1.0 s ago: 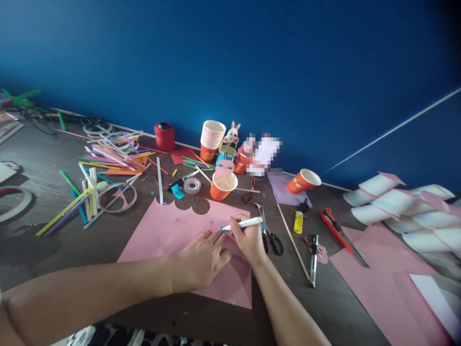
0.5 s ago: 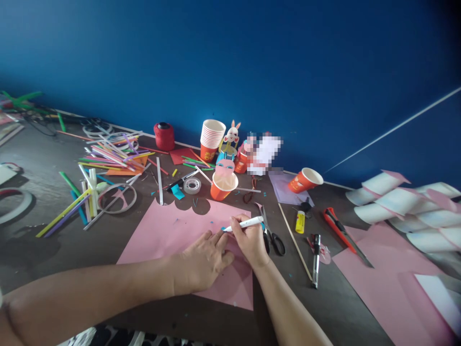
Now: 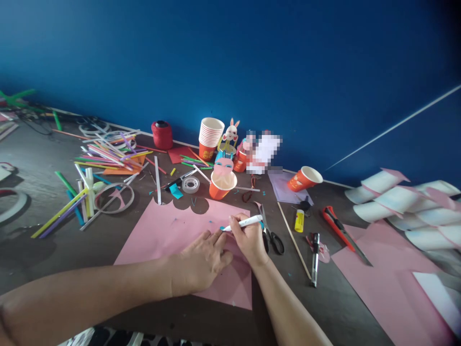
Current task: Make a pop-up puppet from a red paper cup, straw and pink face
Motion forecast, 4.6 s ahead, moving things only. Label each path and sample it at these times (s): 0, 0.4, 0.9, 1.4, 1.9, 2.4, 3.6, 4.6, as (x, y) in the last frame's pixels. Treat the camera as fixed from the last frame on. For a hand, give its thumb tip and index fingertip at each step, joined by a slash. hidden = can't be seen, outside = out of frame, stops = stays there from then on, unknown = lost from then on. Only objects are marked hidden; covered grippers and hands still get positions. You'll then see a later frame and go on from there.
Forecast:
left hand: (219, 264)/(226, 256) (218, 264)/(225, 256) (222, 265)/(223, 260) (219, 257)/(219, 251) (219, 257)/(220, 249) (220, 258)/(221, 254) (215, 254)/(221, 245) (215, 253)/(222, 245)

